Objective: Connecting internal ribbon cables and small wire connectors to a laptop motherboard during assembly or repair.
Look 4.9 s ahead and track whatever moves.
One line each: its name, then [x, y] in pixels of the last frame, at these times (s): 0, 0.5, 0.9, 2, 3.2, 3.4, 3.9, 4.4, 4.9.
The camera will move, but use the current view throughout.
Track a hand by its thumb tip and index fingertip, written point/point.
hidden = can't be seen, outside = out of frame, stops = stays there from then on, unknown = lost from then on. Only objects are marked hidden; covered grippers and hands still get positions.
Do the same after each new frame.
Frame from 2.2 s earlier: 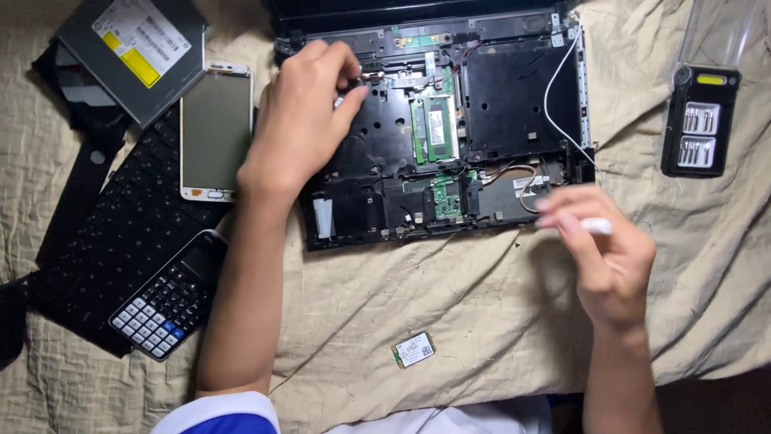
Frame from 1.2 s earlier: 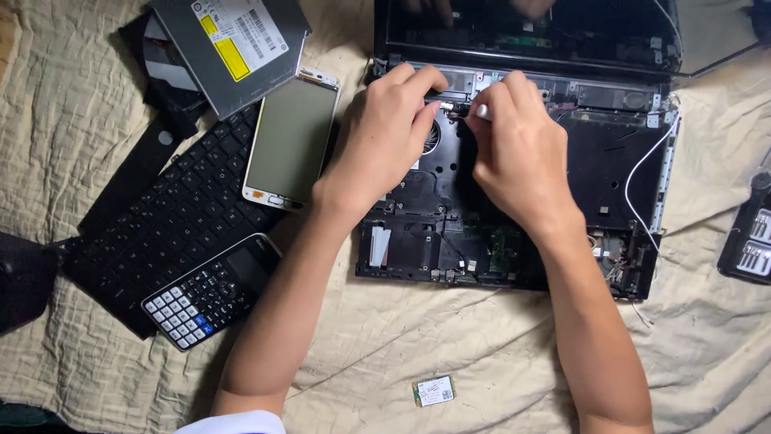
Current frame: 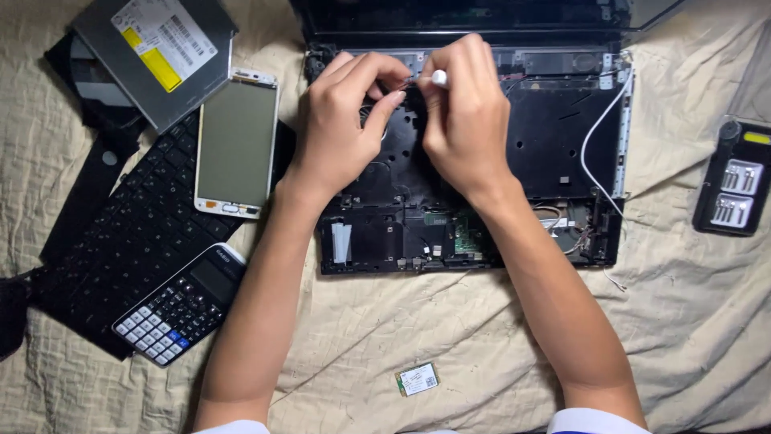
white pen-style screwdriver: [438, 78] [491, 74] [449, 84] [452, 86] [489, 68] [450, 91] [428, 108] [416, 121] [415, 134]
black cable with white connector: [407, 82] [396, 86] [396, 88] [397, 85] [393, 89] [390, 90] stops
left hand: [399, 92]/[403, 84] [397, 91]/[394, 78] [398, 90]/[395, 75] [397, 90]/[394, 73] [384, 83]/[394, 63] [378, 79]/[378, 64] [369, 99]/[380, 92] [364, 100]/[388, 96] [363, 98]/[382, 95]
right hand: [430, 71]/[431, 82] [470, 48]/[446, 45] [435, 64]/[436, 78] [435, 61]/[449, 44] [462, 47]/[452, 86] [415, 77]/[418, 73] [403, 91]/[403, 99] [406, 84]/[408, 100] [420, 99]/[400, 101]

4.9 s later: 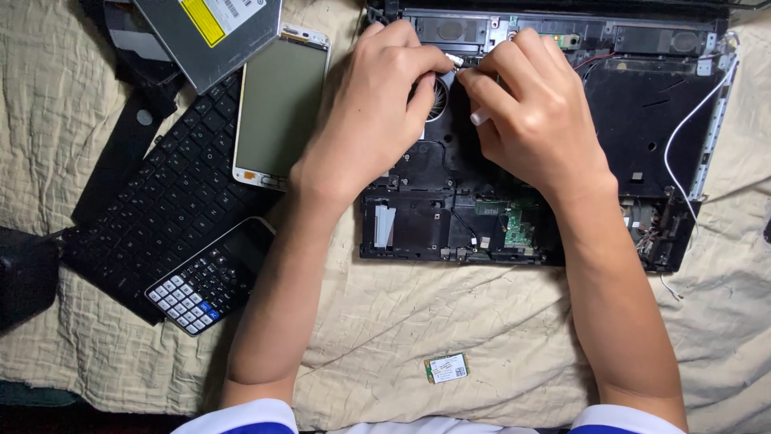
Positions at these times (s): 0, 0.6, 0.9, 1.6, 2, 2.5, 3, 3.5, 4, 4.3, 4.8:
white pen-style screwdriver: [481, 117] [481, 107] [474, 110] [523, 85] [562, 66] [520, 62] [517, 63] [513, 70] [511, 76] [506, 81] hidden
right hand: [492, 76]/[470, 77] [508, 66]/[466, 61] [491, 60]/[467, 66] [488, 57]/[476, 72] [553, 32]/outside [471, 51]/[500, 61] [469, 48]/[490, 64] [466, 52]/[487, 69] [471, 50]/[490, 76] [479, 56]/[493, 78] [544, 23]/[594, 35]

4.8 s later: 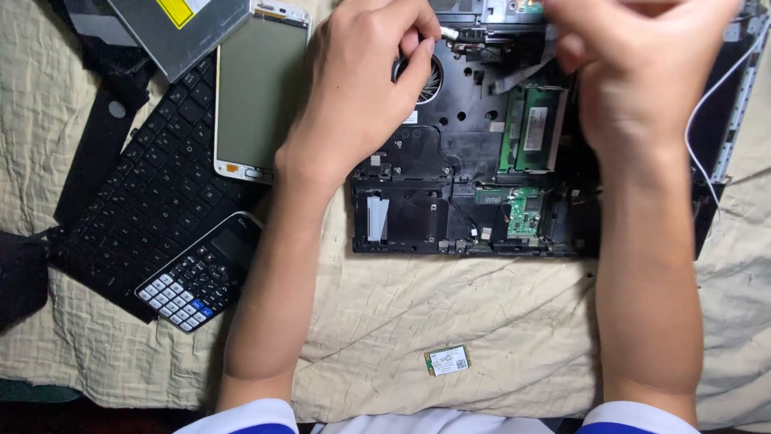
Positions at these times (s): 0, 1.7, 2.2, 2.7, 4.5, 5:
white pen-style screwdriver: hidden hidden [482, 51] [471, 37] hidden [464, 67]

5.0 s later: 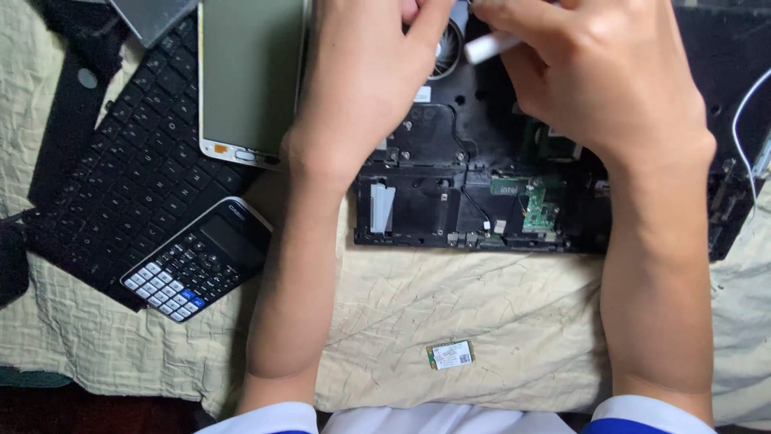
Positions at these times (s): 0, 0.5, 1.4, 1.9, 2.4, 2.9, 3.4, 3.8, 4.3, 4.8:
white pen-style screwdriver: [492, 46] [511, 38] [509, 50] outside outside outside outside outside outside hidden
left hand: outside/[390, 31] outside outside [477, 3]/outside [476, 4]/outside [475, 3]/outside [466, 5]/[438, 10] [470, 7]/outside outside/[443, 13] outside
right hand: [530, 19]/[485, 6] [556, 17]/[501, 12] [563, 6]/[500, 17] outside outside outside/[508, 0] outside/[504, 1] outside/[510, 5] outside/[521, 6] outside/[592, 14]

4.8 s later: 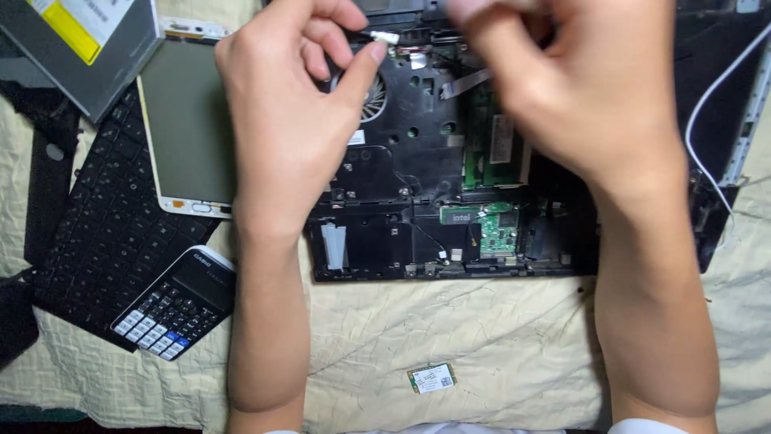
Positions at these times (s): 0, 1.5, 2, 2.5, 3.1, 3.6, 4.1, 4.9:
white pen-style screwdriver: hidden [425, 43] [409, 54] [413, 58] [412, 56] [406, 63] [407, 62] [415, 87]
left hand: [377, 43]/[363, 32] [372, 24]/[355, 38] [377, 16]/[351, 25] [362, 16]/[331, 32] [364, 20]/[353, 24] [371, 24]/[359, 25] [372, 26]/[349, 33] [374, 33]/[340, 15]
right hand: outside/[492, 46] [439, 42]/[421, 45] [431, 53]/[423, 49] [428, 44]/[419, 46] [435, 45]/[420, 44] [432, 40]/[422, 46] [436, 44]/[418, 44] [443, 56]/[427, 59]

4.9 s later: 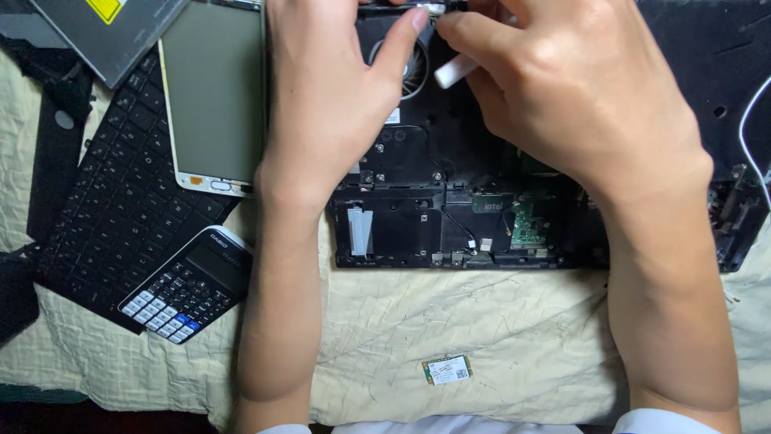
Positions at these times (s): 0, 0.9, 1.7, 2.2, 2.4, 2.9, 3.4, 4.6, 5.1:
white pen-style screwdriver: [457, 70] [467, 78] [471, 71] [466, 75] [459, 77] [461, 60] outside outside hidden
black cable with white connector: [432, 8] [432, 12] [435, 10] [436, 6] [436, 7] [438, 9] [442, 13] [440, 27] [437, 25]
left hand: [420, 8]/outside [416, 12]/[393, 5] [422, 10]/[396, 3] [423, 6]/[393, 1] [422, 7]/[393, 2] [425, 7]/[392, 5] [430, 15]/[404, 10] [428, 25]/[414, 4] [425, 16]/[401, 17]
right hand: [489, 37]/[473, 40] [496, 29]/[457, 28] [490, 28]/[453, 27] [497, 32]/[489, 53] [483, 28]/[494, 58] [484, 36]/[483, 46] outside/[542, 38] outside/[475, 24] outside/[666, 32]

